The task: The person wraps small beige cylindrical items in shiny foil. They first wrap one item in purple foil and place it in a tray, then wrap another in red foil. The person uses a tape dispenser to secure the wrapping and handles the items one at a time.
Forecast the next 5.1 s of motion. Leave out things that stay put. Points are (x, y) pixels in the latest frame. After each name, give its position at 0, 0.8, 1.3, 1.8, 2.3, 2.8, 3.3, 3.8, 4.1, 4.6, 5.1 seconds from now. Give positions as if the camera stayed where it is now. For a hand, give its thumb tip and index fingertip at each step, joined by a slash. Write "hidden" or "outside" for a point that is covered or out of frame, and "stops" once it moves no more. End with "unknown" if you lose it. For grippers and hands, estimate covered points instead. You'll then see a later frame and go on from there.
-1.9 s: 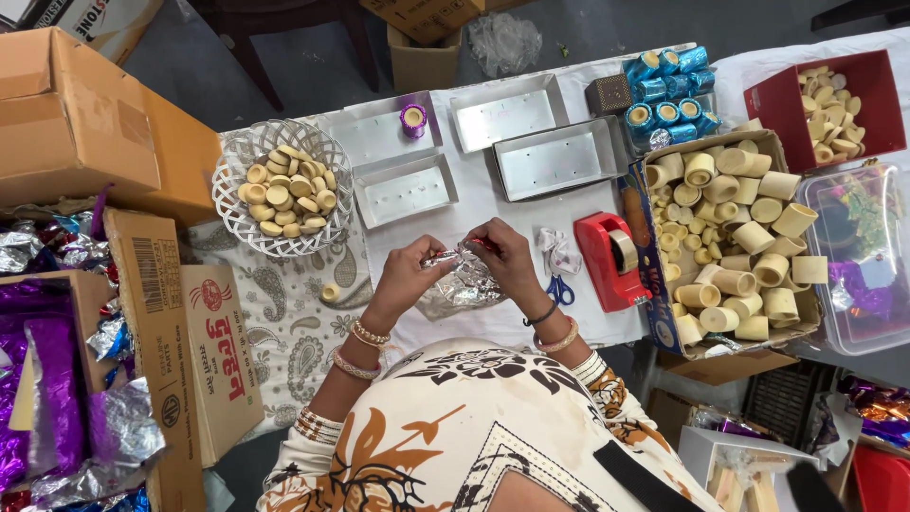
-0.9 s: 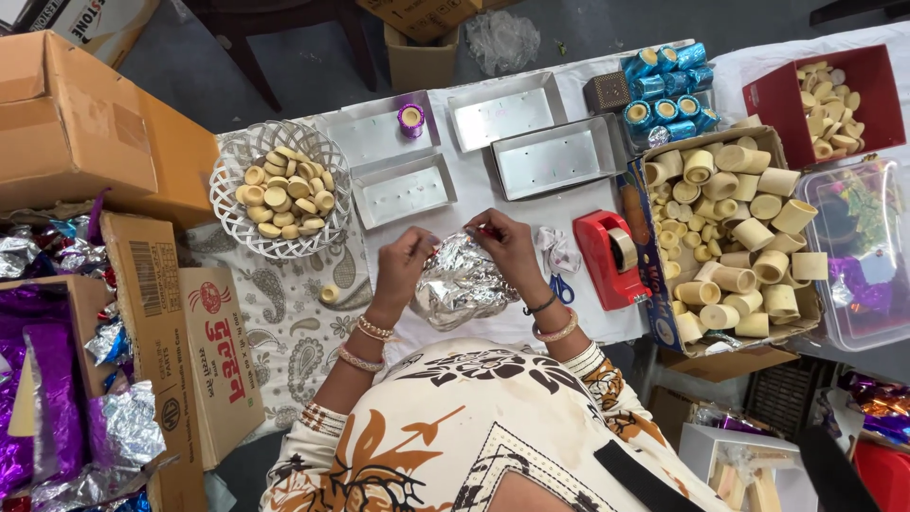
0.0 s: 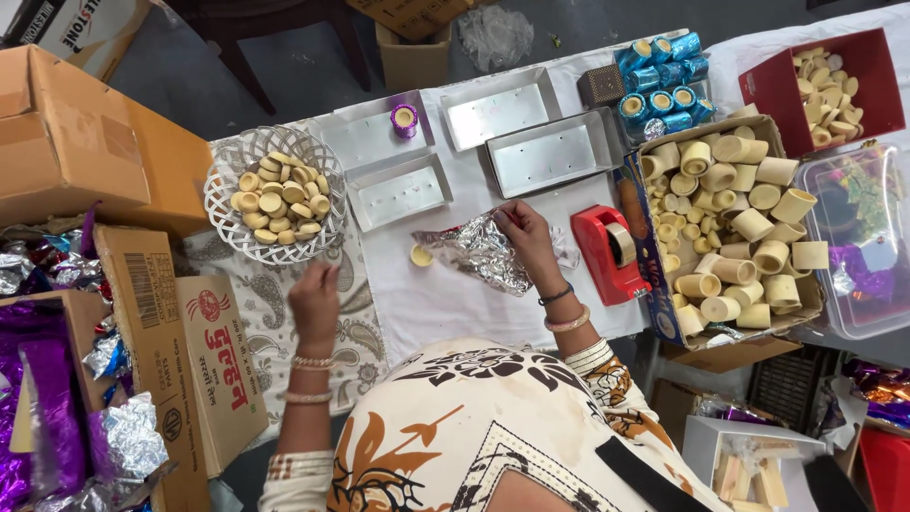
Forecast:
red and silver foil sheet: (481, 250) (492, 224) (489, 252) (492, 253) (490, 240) (494, 259) (460, 262) (438, 254) (438, 253) (431, 248) (436, 256)
left hand: (338, 265)/(333, 272) (305, 310)/(301, 307) (311, 301)/(306, 308) (320, 302)/(316, 306) (330, 273)/(325, 284) (322, 275)/(321, 272) (442, 252)/(432, 245) (412, 230)/(411, 226) (410, 234)/(409, 239) (409, 235)/(409, 239) (411, 234)/(404, 249)
right hand: (495, 215)/(494, 217) (497, 222)/(497, 210) (491, 232)/(492, 223) (491, 236)/(489, 227) (494, 238)/(490, 230) (496, 241)/(496, 234) (443, 232)/(436, 229) (463, 233)/(462, 220) (472, 226)/(474, 216) (479, 216)/(485, 207) (478, 218)/(475, 204)

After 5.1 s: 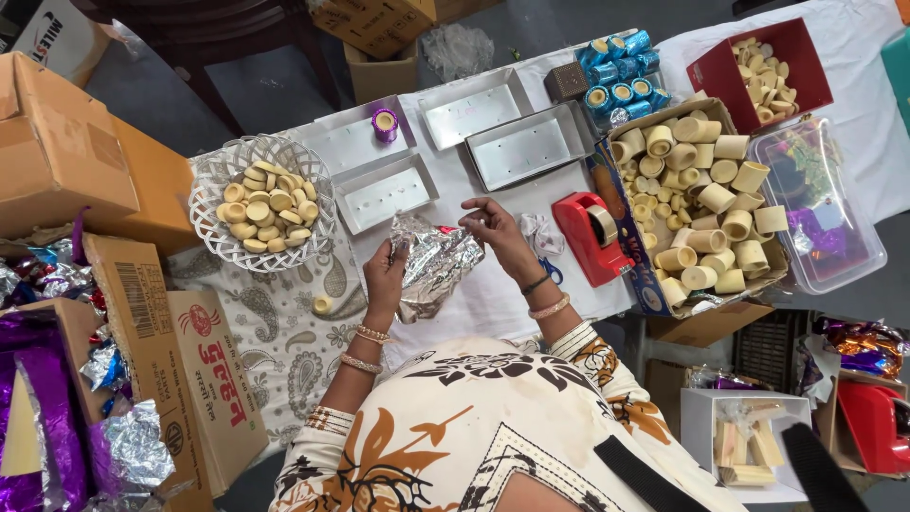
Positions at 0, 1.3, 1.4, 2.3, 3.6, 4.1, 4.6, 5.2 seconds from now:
red and silver foil sheet: (432, 262) (425, 280) (425, 280) (433, 268) (455, 289) (424, 255) (425, 270) (430, 278)
left hand: (405, 243)/(399, 259) (401, 259)/(405, 256) (399, 264)/(402, 257) (420, 271)/(414, 244) (424, 259)/(414, 239) (388, 255)/(378, 247) (406, 281)/(387, 273) (392, 279)/(389, 270)
right hand: (470, 220)/(466, 207) (456, 241)/(460, 241) (460, 231)/(463, 233) (439, 257)/(434, 256) (441, 261)/(441, 237) (449, 245)/(452, 218) (453, 244)/(462, 236) (459, 248)/(464, 235)

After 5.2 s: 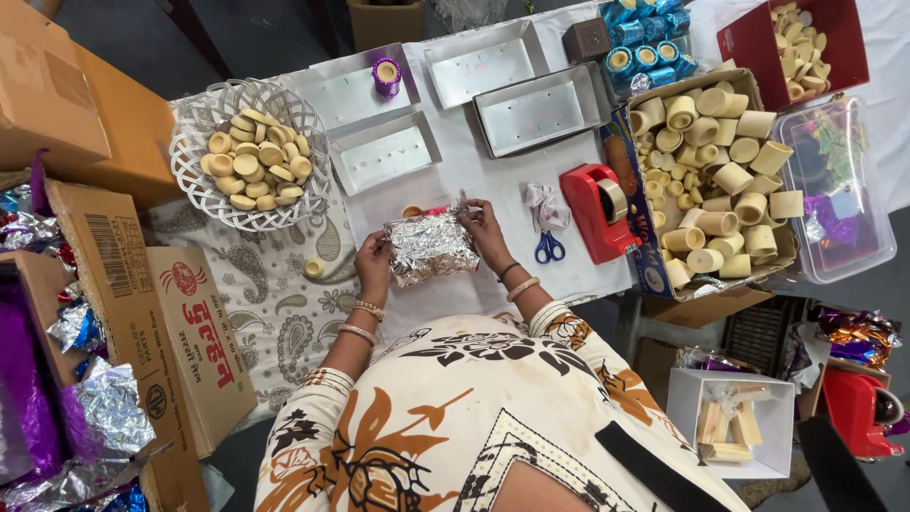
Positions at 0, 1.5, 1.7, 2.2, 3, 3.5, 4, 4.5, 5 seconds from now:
red and silver foil sheet: (431, 245) (421, 246) (417, 245) (412, 247) (409, 244) (411, 246) (402, 240) (423, 244) (415, 272)
left hand: (390, 243)/(388, 233) (377, 232)/(379, 237) (368, 232)/(368, 234) (364, 233)/(362, 234) (393, 220)/(390, 218) (394, 218)/(392, 219) (379, 213)/(377, 219) (405, 233)/(396, 216) (394, 288)/(403, 259)
right hand: (463, 216)/(469, 202) (453, 217)/(457, 206) (449, 216)/(449, 209) (442, 224)/(450, 209) (450, 218)/(452, 233) (436, 227)/(436, 236) (490, 183)/(487, 177) (440, 218)/(443, 195) (446, 220)/(446, 207)

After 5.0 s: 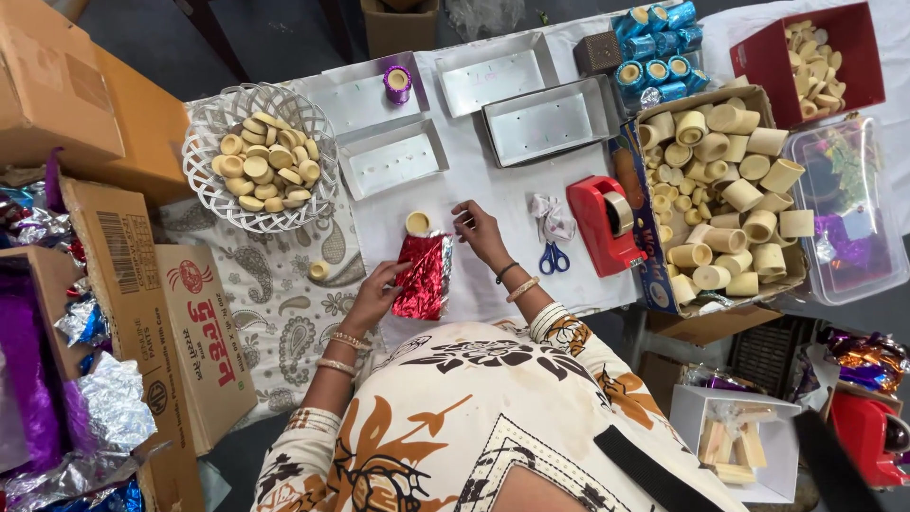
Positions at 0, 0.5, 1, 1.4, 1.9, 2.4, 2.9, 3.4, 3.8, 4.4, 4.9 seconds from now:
red and silver foil sheet: (422, 276) (406, 279) (438, 237) (433, 231) (432, 229) (433, 229) (428, 215) stops
small beige cylinder: (417, 223) (428, 214) (446, 214) (431, 225) (430, 226) (436, 229) (430, 222) (429, 220) (427, 220) (433, 221) (438, 219)
left hand: (401, 291)/(410, 262) (385, 297)/(393, 268) (421, 245)/(428, 216) (418, 245)/(420, 211) (410, 268)/(426, 248) (420, 261)/(423, 251) (419, 240)/(416, 234) (417, 226)/(410, 233) (430, 247)/(435, 232) (425, 235)/(433, 229) (426, 231)/(431, 225)
right hand: (455, 225)/(455, 213) (422, 231)/(426, 199) (449, 232)/(446, 197) (440, 240)/(430, 213) (439, 237)/(432, 217) (447, 241)/(433, 217) (438, 242)/(434, 216) (441, 224)/(435, 215) (440, 224)/(439, 217) (445, 217)/(441, 212) (450, 219)/(448, 215)

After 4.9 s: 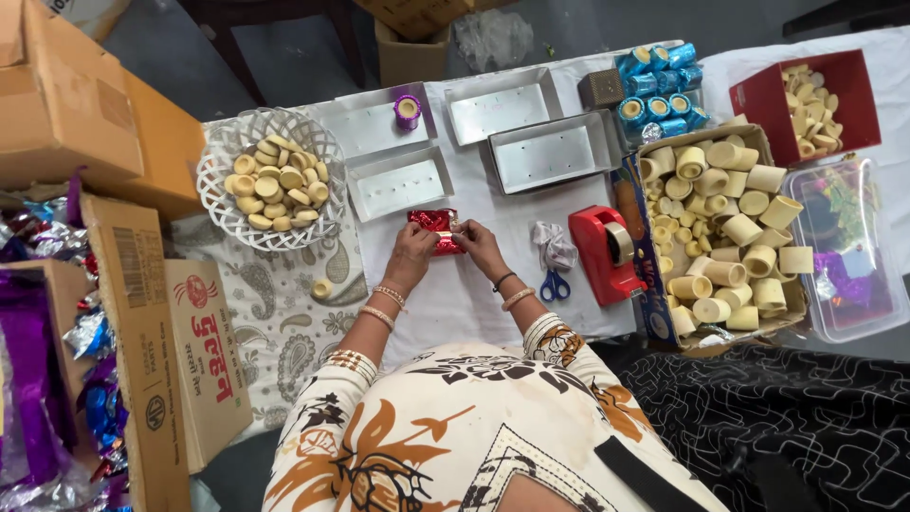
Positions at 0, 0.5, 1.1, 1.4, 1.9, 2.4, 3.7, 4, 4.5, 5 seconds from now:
right hand: (455, 235)/(453, 231) (490, 228)/(491, 221) (644, 260)/(655, 264) (642, 269)/(647, 276) (639, 275)/(645, 278) (641, 279)/(644, 283) (648, 291)/(664, 295) (648, 294)/(665, 297) (645, 301)/(663, 297) (626, 314)/(635, 311)

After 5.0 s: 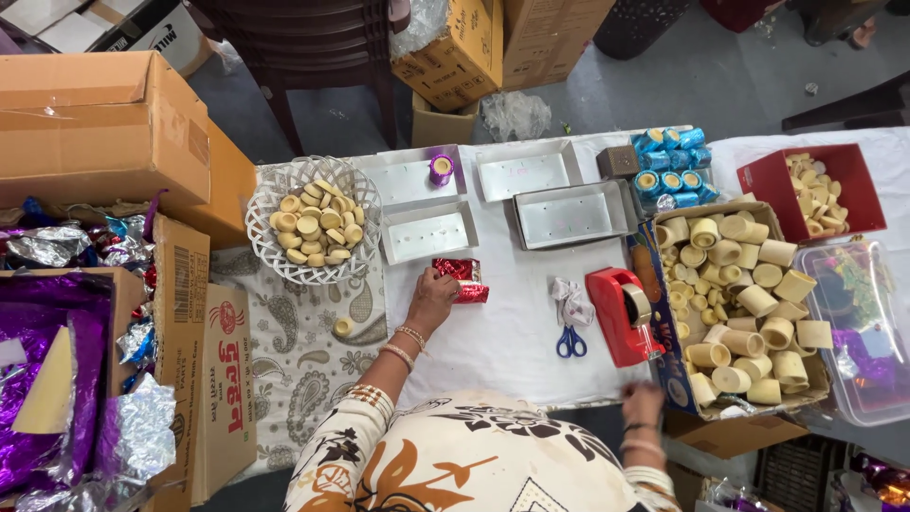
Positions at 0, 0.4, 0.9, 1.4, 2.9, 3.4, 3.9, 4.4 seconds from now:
red and silver foil sheet: (459, 279) (459, 278) (455, 278) (453, 277) (455, 290) stops
left hand: (456, 296)/(457, 292) (455, 293)/(457, 291) (452, 293)/(456, 290) (450, 296)/(457, 288) (452, 269)/(452, 269) (453, 279)/(452, 283) (452, 288)/(454, 287) (449, 296)/(453, 295)
right hand: (636, 379)/(645, 376) (547, 331)/(558, 320) (463, 280)/(474, 269) (459, 283)/(468, 270) (467, 300)/(458, 287) stops

